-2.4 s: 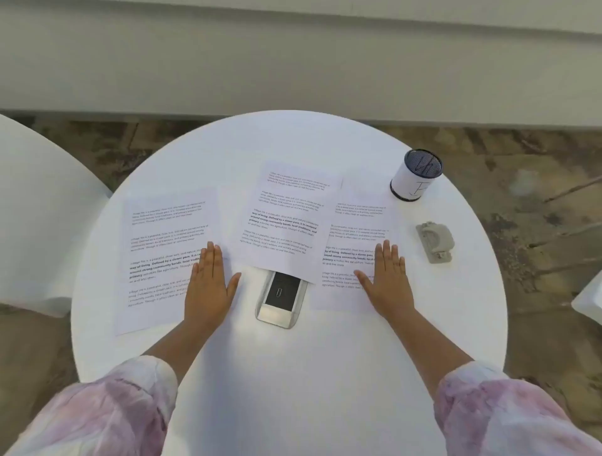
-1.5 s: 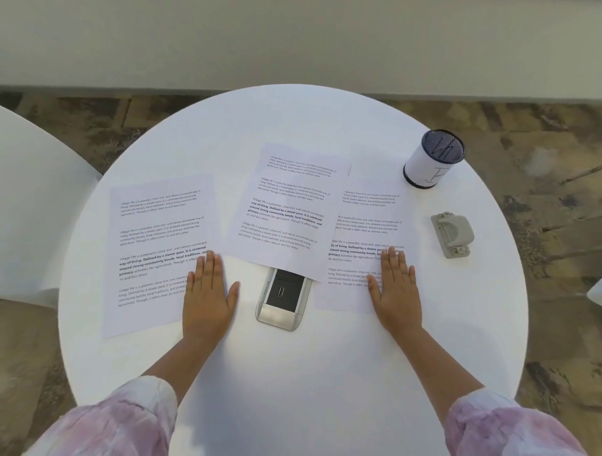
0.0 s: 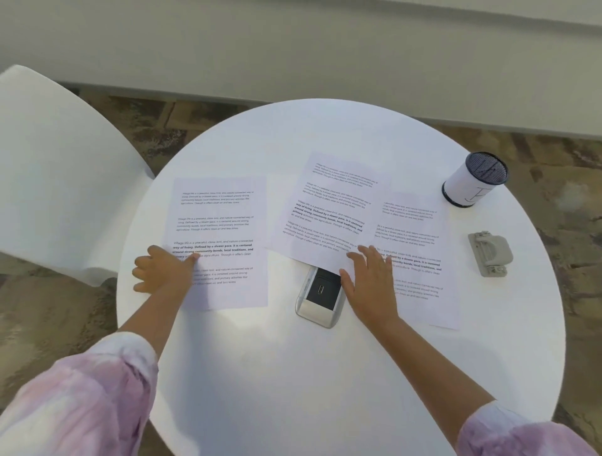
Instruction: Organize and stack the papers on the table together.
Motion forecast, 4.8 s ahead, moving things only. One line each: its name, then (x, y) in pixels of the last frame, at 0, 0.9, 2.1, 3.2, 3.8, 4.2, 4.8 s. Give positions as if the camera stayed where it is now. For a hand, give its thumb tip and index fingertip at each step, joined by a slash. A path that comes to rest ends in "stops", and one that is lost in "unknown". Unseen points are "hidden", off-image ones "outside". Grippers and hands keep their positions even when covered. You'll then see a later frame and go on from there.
printed white paper sheet: (216, 241) (230, 218) (259, 218) (291, 227) (299, 231) (300, 230) (335, 229)
printed white paper sheet: (331, 212) (334, 213) (351, 214) (357, 217) (364, 217) (363, 217) (345, 210)
left hand: (195, 255)/(158, 259) (203, 235)/(201, 223) (212, 236)/(213, 228) (254, 244)/(256, 236) (261, 246)/(262, 237) (263, 246)/(264, 238) (302, 236)/(302, 236)
right hand: (346, 271)/(352, 260) (361, 264)/(366, 252) (330, 230)/(337, 212) (385, 242)/(406, 244) (379, 269)/(375, 275) (386, 257)/(391, 264) (369, 251)/(393, 238)

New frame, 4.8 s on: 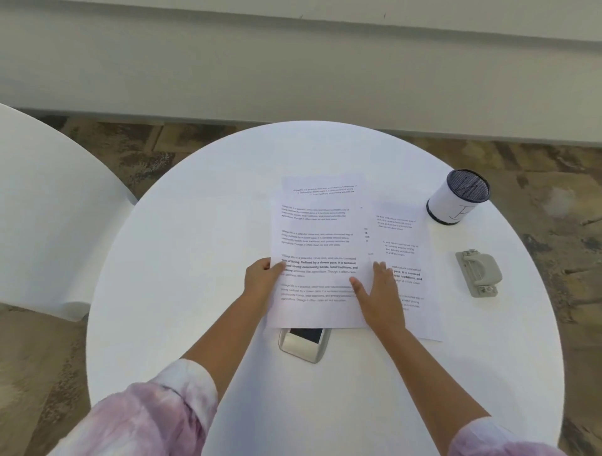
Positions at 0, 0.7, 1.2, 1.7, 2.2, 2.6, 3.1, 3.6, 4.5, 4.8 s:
printed white paper sheet: (318, 256) (326, 256) (294, 255) (263, 238) (243, 231) (251, 229) (245, 234) (268, 247) (295, 263) (318, 265)
printed white paper sheet: (327, 235) (330, 237) (302, 249) (265, 215) hidden hidden hidden hidden hidden hidden
printed white paper sheet: (399, 265) (399, 265) (399, 265) (399, 265) (399, 265) (399, 265) (399, 265) (385, 282) (395, 269) (409, 254)
left hand: (284, 265)/(284, 264) (297, 264)/(295, 261) (260, 259)/(260, 263) (230, 257)/(230, 245) (205, 248)/(197, 222) (215, 250)/(208, 234) (219, 251)/(217, 241) (243, 263)/(240, 253) (266, 276)/(265, 262) (287, 276)/(288, 267)
right hand: (354, 277)/(379, 261) (364, 272)/(382, 258) (357, 250)/(347, 258) (307, 257)/(308, 245) (277, 239)/(287, 217) (285, 243)/(290, 225) (400, 305)/(422, 295) (402, 309)/(438, 296) (402, 307)/(413, 292) (398, 282)/(393, 274)

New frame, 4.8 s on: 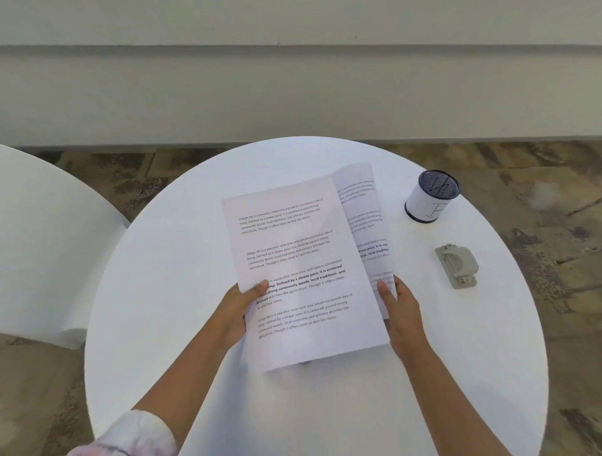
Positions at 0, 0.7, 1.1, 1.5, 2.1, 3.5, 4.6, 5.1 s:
printed white paper sheet: (301, 269) (325, 273) (337, 319) (351, 297) (406, 280) (385, 279) (369, 309) (365, 319)
printed white paper sheet: (362, 244) (335, 274) (336, 303) (345, 276) hidden hidden hidden hidden
left hand: (272, 281)/(274, 273) (295, 282)/(291, 269) (300, 311)/(285, 306) (312, 287)/(310, 277) (370, 274)/(362, 258) (347, 282)/(342, 272) (285, 298)/(290, 294) (291, 318)/(290, 320)
right hand: (378, 279)/(373, 272) (396, 274)/(382, 273) (382, 313)/(397, 299) (401, 295)/(403, 289) (433, 286)/(440, 267) (408, 298)/(417, 284) (436, 313)/(435, 290) (425, 312)/(430, 296)

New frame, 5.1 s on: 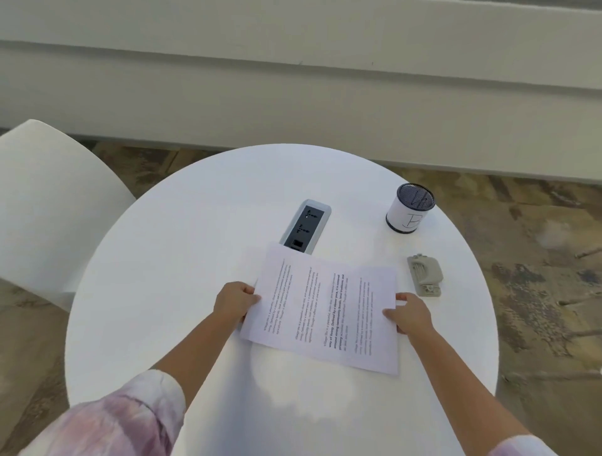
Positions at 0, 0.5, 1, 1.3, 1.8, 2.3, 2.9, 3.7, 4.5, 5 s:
printed white paper sheet: (325, 308) (340, 265) (339, 265) (331, 264) (341, 243) (344, 243) (336, 251) (306, 252) (340, 253) (342, 258)
left hand: (256, 298)/(254, 298) (280, 282)/(273, 264) (279, 275)/(278, 266) (282, 277)/(282, 266) (297, 290)/(297, 272) (315, 240)/(314, 233) (304, 250)/(305, 242) (267, 263)/(261, 248) (289, 272)/(287, 268) (292, 290)/(291, 277)
right hand: (384, 311)/(393, 298) (401, 277)/(407, 261) (391, 284)/(394, 267) (393, 279)/(423, 268) (378, 267)/(385, 251) (389, 250)/(390, 234) (379, 269)/(394, 247) (372, 273)/(371, 262) (403, 284)/(393, 262) (399, 284)/(394, 267)

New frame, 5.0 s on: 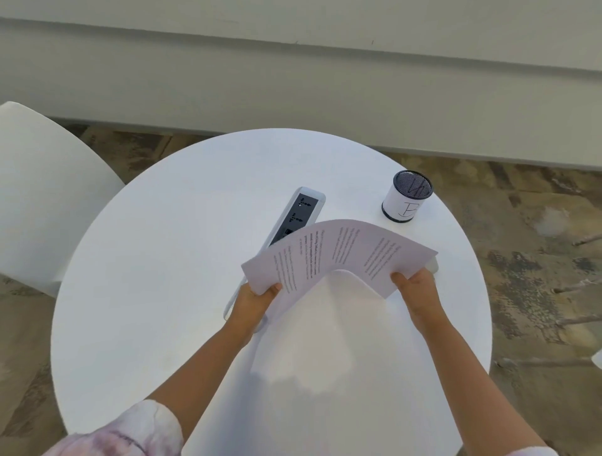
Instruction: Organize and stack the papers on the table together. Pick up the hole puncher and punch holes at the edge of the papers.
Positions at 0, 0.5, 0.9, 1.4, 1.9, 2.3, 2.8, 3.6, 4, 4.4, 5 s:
printed white paper sheet: (334, 249) (307, 256) (311, 266) (313, 281) (314, 276) (320, 275) (318, 267) (311, 271) (311, 273) (319, 282) (320, 292)
gray hole puncher: (421, 264) (421, 264) (421, 264) (421, 264) (421, 264) (418, 261) (417, 269) (379, 292) (377, 293) (375, 289) (372, 297)
left hand: (282, 282)/(282, 268) (272, 286)/(271, 273) (286, 302)/(280, 285) (264, 267)/(274, 280) (277, 274)/(281, 274) (282, 273)/(287, 273) (281, 267)/(285, 268) (272, 266)/(277, 267) (273, 267)/(279, 268) (281, 282)/(288, 281) (283, 294)/(289, 293)
right hand: (392, 276)/(388, 258) (377, 263)/(409, 246) (342, 290)/(346, 292) (352, 293)/(349, 284) (375, 265)/(382, 264) (417, 256)/(439, 261) (416, 267)/(421, 277) (387, 299)/(372, 292) (383, 299)/(369, 291) (381, 295)/(368, 290) (374, 295)/(369, 294)

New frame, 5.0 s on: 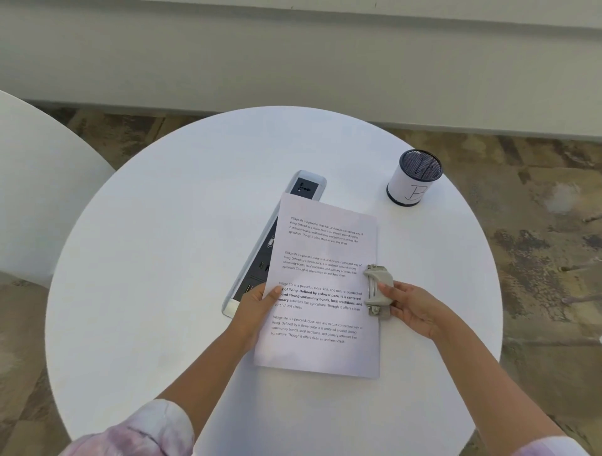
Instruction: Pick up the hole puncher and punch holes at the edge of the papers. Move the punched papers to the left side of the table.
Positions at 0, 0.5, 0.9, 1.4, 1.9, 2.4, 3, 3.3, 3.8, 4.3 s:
printed white paper sheet: (322, 284) (317, 285) (316, 285) (316, 286) (316, 284) (308, 285) (308, 284) (308, 285) (308, 284) (304, 280)
gray hole puncher: (378, 291) (373, 291) (371, 292) (372, 292) (371, 290) (386, 280) (439, 259) (437, 257) (436, 254) (434, 253)
left hand: (283, 288)/(290, 286) (279, 289)/(285, 286) (279, 289)/(285, 287) (279, 289)/(285, 287) (278, 289)/(285, 287) (271, 291)/(278, 290) (269, 292)/(276, 287) (269, 291)/(275, 288) (269, 292)/(276, 289) (264, 286)/(272, 283)
right hand: (379, 286)/(374, 284) (373, 286)/(368, 283) (370, 286)/(367, 285) (370, 286)/(367, 285) (369, 286)/(368, 284) (390, 275)/(384, 275) (441, 249)/(445, 252) (439, 245)/(446, 251) (442, 245)/(446, 255) (364, 263)/(380, 247)

